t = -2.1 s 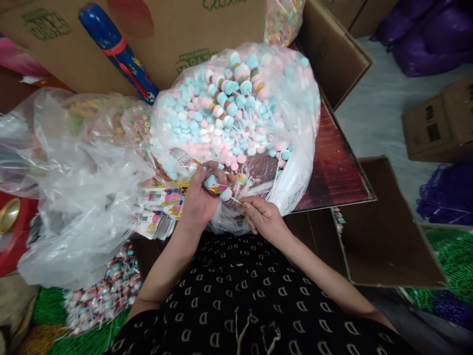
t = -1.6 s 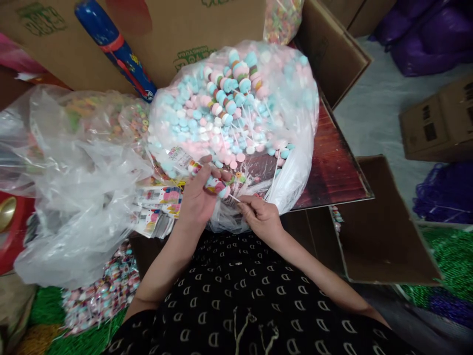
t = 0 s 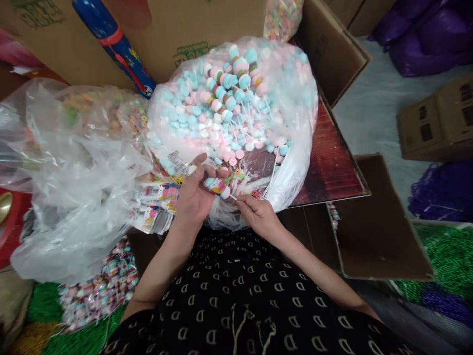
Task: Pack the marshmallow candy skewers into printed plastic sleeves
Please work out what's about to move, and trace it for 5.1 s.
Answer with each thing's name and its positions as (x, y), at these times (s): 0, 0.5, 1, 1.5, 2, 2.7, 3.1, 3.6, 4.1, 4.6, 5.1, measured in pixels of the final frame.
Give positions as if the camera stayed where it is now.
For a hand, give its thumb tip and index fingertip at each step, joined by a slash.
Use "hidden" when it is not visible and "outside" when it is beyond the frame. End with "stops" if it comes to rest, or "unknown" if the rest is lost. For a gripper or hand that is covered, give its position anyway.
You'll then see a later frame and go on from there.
blue and pink marshmallow skewer: (218, 186) (216, 183) (218, 182) (218, 183) (218, 186) (219, 186) (222, 188) (223, 188) (223, 190) (220, 171) (221, 165)
printed clear plastic sleeve: (188, 171) (198, 174) (203, 177) (203, 178) (202, 178) (209, 180) (214, 183) (216, 183) (217, 187) (213, 165) (216, 159)
left hand: (202, 161)/(204, 156) (207, 165)/(214, 169) (208, 167)/(216, 173) (210, 166)/(217, 171) (180, 154)/(188, 159) (193, 154)/(202, 164) (203, 162)/(212, 171) (205, 163)/(213, 173) (215, 167)/(220, 176) (229, 173)/(234, 176) (233, 183)/(235, 188)
right hand: (236, 202)/(229, 205) (230, 195)/(224, 183) (229, 190)/(224, 181) (227, 193)/(226, 181) (242, 197)/(234, 198) (237, 203)/(235, 201) (238, 199)/(233, 200) (237, 198)/(232, 196) (234, 202)/(229, 201) (238, 197)/(233, 202) (241, 194)/(233, 178)

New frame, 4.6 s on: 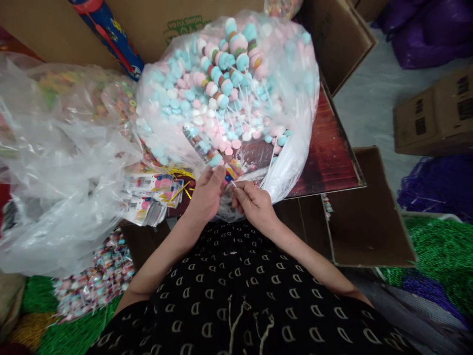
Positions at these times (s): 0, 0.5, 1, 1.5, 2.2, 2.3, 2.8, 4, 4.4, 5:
blue and pink marshmallow skewer: (215, 161) (217, 155) (217, 152) (215, 159) (234, 167) (234, 165) (229, 161) (165, 165) (187, 161) (202, 168)
printed clear plastic sleeve: (208, 154) (211, 148) (213, 145) (210, 150) (237, 162) (237, 161) (231, 156) (164, 158) (187, 153) (204, 162)
gold twist tie: hidden hidden hidden hidden hidden hidden hidden (182, 178) (193, 178) (193, 186)
left hand: (225, 162)/(230, 166) (230, 174)/(232, 179) (221, 169)/(223, 168) (233, 166)/(236, 169) (236, 190)/(227, 205) (233, 185)/(231, 193) (219, 182)/(225, 184) (172, 176)/(174, 187) (189, 175)/(191, 185) (194, 180)/(192, 200)
right hand: (234, 188)/(229, 193) (237, 185)/(229, 169) (234, 186)/(222, 179) (228, 191)/(218, 190) (223, 177)/(217, 168) (221, 174)/(221, 166) (211, 169)/(214, 163) (190, 178)/(189, 182) (200, 179)/(199, 184) (192, 185)/(200, 183)

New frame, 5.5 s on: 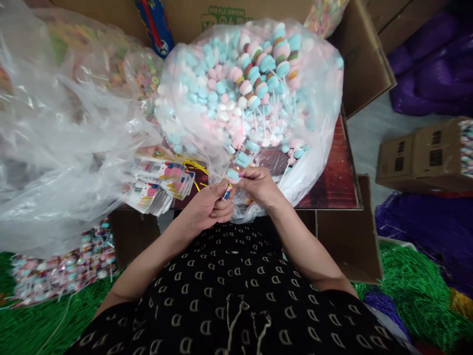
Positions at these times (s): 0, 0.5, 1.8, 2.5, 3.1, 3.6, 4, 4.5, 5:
blue and pink marshmallow skewer: (239, 166) (233, 157) (238, 156) (237, 155) (242, 160) (246, 166) (240, 159) (243, 161) (246, 158)
printed clear plastic sleeve: (242, 160) (236, 152) (240, 152) (241, 149) (246, 154) (252, 162) (244, 152) (247, 156) (250, 152)
gold twist tie: (228, 184) (228, 177) (229, 175) (227, 172) (229, 177) (230, 178) (230, 178) (230, 178) (235, 174)
left hand: (233, 180)/(225, 201) (227, 171)/(222, 185) (231, 174)/(226, 185) (224, 176)/(223, 174) (232, 182)/(227, 184) (225, 182)/(228, 180) (233, 183)/(235, 180) (234, 181)/(233, 182) (237, 176)/(232, 181)
right hand: (229, 182)/(230, 183) (230, 174)/(231, 183) (235, 176)/(227, 177) (226, 171)/(231, 180) (229, 175)/(240, 186) (229, 177)/(240, 187) (234, 175)/(238, 182) (232, 176)/(236, 183) (236, 175)/(242, 183)

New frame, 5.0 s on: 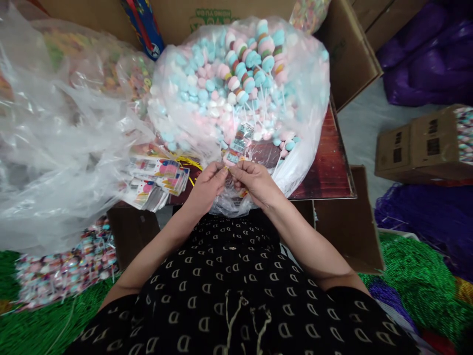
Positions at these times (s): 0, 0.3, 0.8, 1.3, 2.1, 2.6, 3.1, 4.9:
blue and pink marshmallow skewer: (236, 151) (235, 151) (233, 149) (231, 149) (236, 152) (237, 151) (231, 187) hidden
printed clear plastic sleeve: (239, 144) (238, 145) (235, 143) (234, 143) (241, 147) (233, 154) (229, 191) hidden
gold twist tie: (226, 167) (226, 167) (224, 167) (222, 166) (224, 165) (251, 138) hidden hidden
left hand: (228, 169)/(224, 174) (226, 170)/(225, 174) (227, 171)/(226, 173) (223, 170)/(222, 174) (226, 167)/(225, 168) (197, 151)/(202, 149) (210, 142)/(230, 170) (153, 160)/(152, 164)
right hand: (226, 166)/(234, 175) (229, 167)/(231, 174) (230, 172)/(223, 166) (228, 167)/(223, 165) (224, 164)/(232, 174) (240, 148)/(245, 156) (245, 164)/(241, 168) (344, 198)/(343, 193)

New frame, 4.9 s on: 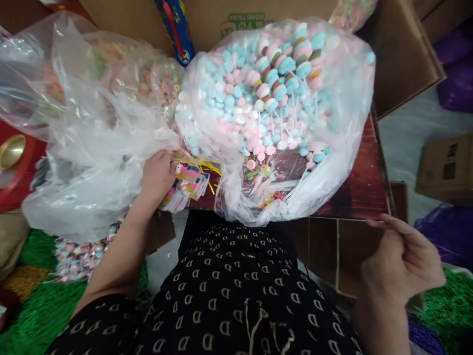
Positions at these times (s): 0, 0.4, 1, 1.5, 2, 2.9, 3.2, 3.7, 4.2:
printed clear plastic sleeve: (185, 172) (212, 181) (263, 192) (260, 186) (252, 180) (226, 144) (224, 142) (220, 155) (234, 165)
mostly pink marshmallow skewer: hidden hidden hidden hidden hidden (303, 49) (299, 56) (283, 124) (281, 170)
left hand: (176, 163)/(175, 167) (208, 172)/(208, 175) (252, 190)/(238, 197) (249, 181)/(243, 190) (243, 175)/(235, 188) (211, 132)/(210, 160) (211, 133)/(212, 161) (204, 134)/(207, 166) (225, 150)/(215, 171)
right hand: (386, 224)/(383, 218) (242, 197)/(238, 185) (272, 192)/(277, 207) (266, 181)/(272, 199) (261, 167)/(267, 189) (290, 71)/(287, 82) (291, 78)/(286, 89) (311, 137)/(302, 148) (318, 177)/(309, 181)

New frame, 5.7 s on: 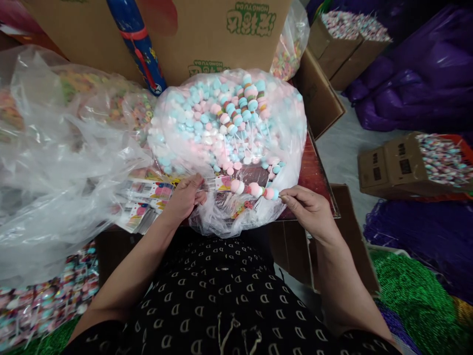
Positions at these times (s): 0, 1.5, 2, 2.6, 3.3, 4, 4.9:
printed clear plastic sleeve: (213, 184) (218, 190) (219, 192) (223, 195) (223, 188) (223, 177) (215, 176)
mostly pink marshmallow skewer: (255, 190) (260, 196) (258, 198) (253, 200) (244, 202) (250, 188) (240, 189)
left hand: (205, 170)/(197, 190) (211, 175)/(203, 191) (207, 181)/(203, 194) (209, 187)/(210, 195) unknown
right hand: (281, 196)/(277, 198) (286, 203)/(283, 204) (280, 203)/(281, 206) (274, 202)/(277, 207) (267, 206)/(265, 209) (272, 200)/(266, 200) (258, 205)/(251, 208)

